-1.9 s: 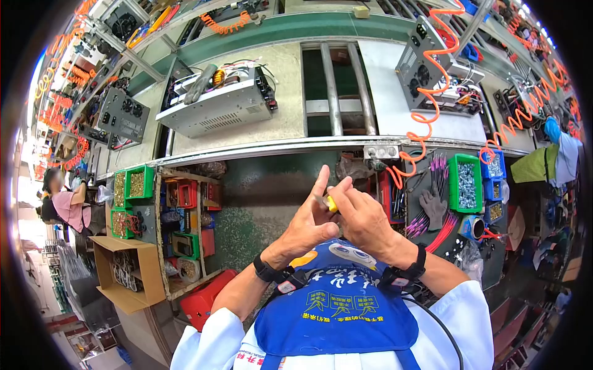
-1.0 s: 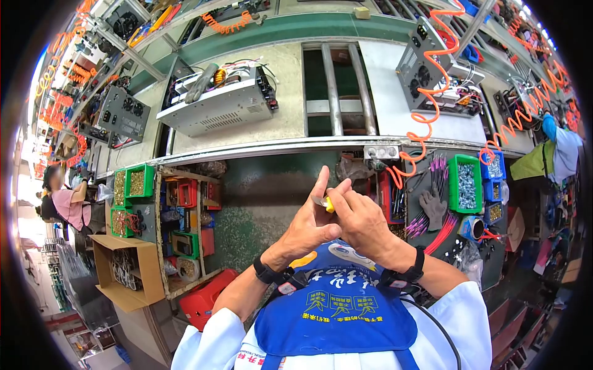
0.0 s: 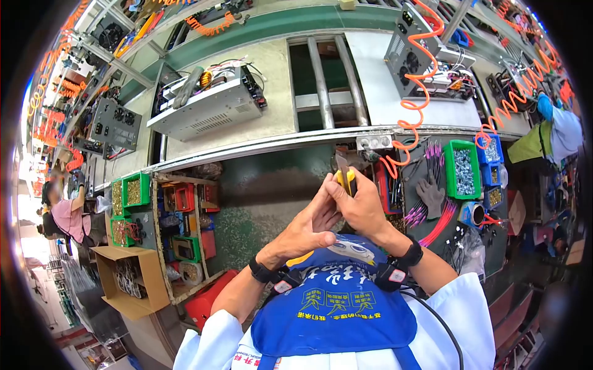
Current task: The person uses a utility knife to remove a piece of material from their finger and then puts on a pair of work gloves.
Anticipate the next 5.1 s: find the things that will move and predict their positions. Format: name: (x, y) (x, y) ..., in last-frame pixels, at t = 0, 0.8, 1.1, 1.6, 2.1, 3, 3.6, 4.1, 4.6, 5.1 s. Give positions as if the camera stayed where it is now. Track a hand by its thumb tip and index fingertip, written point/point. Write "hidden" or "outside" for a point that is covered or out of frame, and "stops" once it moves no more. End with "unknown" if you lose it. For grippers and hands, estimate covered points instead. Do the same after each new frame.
yellow utility knife: (346, 180) (341, 183) (341, 184) (340, 186) (340, 186) (336, 186) (338, 185) (360, 213) (376, 205) (388, 190)
left hand: (336, 240)/(332, 176) (341, 238)/(333, 176) (339, 238)/(333, 177) (343, 239)/(331, 177) (340, 236)/(331, 177) (332, 230)/(329, 175) (312, 193)/(328, 181) (284, 212)/(284, 226) (278, 244)/(280, 243) (271, 241)/(279, 246)
right hand: (329, 184)/(335, 186) (322, 192)/(332, 182) (321, 195)/(332, 184) (320, 197)/(332, 182) (322, 195)/(331, 183) (321, 194)/(329, 179) (322, 192)/(330, 180) (354, 203)/(354, 203) (374, 194)/(372, 202) (382, 188)/(384, 192)

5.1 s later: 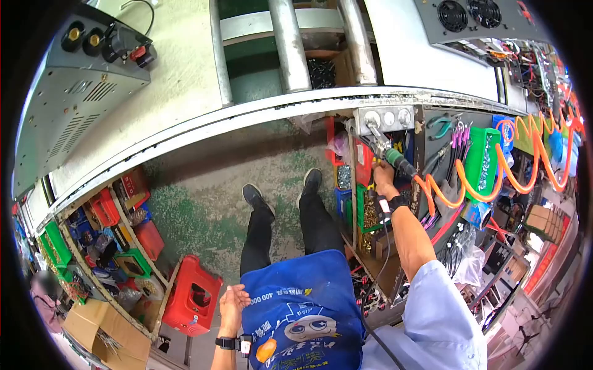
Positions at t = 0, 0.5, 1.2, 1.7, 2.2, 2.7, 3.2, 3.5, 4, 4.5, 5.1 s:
gray work glove: (447, 199) (447, 199) (447, 199) (447, 199) (447, 199) (456, 206) (436, 301) (345, 320) hidden hidden hidden
left hand: (230, 287)/(242, 287) (246, 299)/(235, 248) outside outside (417, 357)/(430, 320) (458, 278)/(456, 264) (446, 299)/(442, 297) (395, 359)/(389, 354) unknown
right hand: (369, 163)/(370, 166) (336, 175)/(338, 162) outside outside (439, 308)/(417, 311) (466, 223)/(460, 228) (459, 300)/(449, 294) (372, 309)/(368, 304) unknown

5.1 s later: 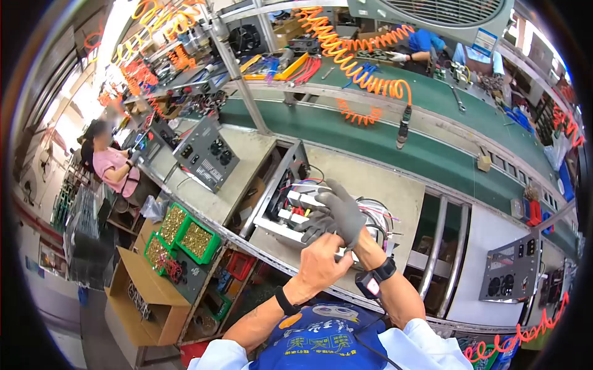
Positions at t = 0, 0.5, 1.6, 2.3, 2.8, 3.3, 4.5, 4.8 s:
gray work glove: (342, 212) (313, 239) (239, 231) (251, 227) (259, 224) (261, 205) (248, 195) (246, 201)
left hand: (348, 251)/(342, 247) (281, 202)/(284, 214) (208, 199)/(217, 186) (214, 201)/(222, 186) (214, 194)/(240, 194) (256, 226)/(265, 227) (234, 195)/(244, 170) (241, 198)/(250, 177)
right hand: (324, 195)/(326, 184) (285, 210)/(271, 206) (248, 240)/(244, 234) (252, 223)/(253, 223) (262, 215)/(263, 212) (261, 213)/(261, 204) (245, 236)/(242, 229) (247, 238)/(244, 232)

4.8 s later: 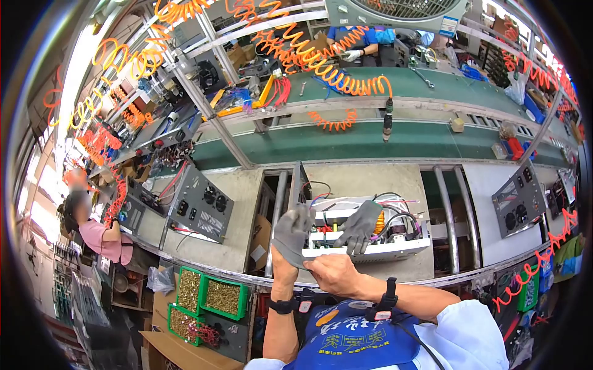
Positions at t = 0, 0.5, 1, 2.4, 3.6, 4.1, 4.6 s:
gray work glove: (291, 235) (296, 228) (297, 212) (295, 190) (314, 228) (338, 264) (328, 250)
left hand: (295, 232)/(291, 209) (285, 218)/(296, 201) (279, 193)/(306, 174) (284, 160)/(292, 149) (282, 202)/(323, 178) (308, 234)/(358, 228) (293, 230)/(343, 207)
right hand: (312, 270)/(308, 265) (307, 274)/(302, 267) (316, 271)/(315, 265) (315, 265)/(308, 260) (337, 226)/(332, 239) (344, 272)/(334, 267) (334, 259)/(327, 251)

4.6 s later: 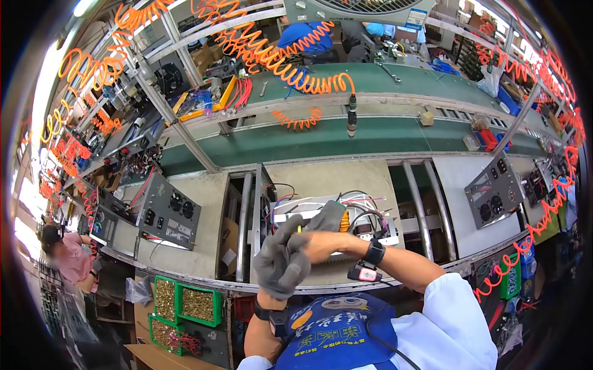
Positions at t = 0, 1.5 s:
gray work glove: (281, 260) (295, 252)
gray work glove: (325, 218) (313, 222)
left hand: (245, 241)/(292, 216) (315, 231)/(311, 231)
right hand: (293, 265)/(286, 257) (317, 216)/(314, 214)

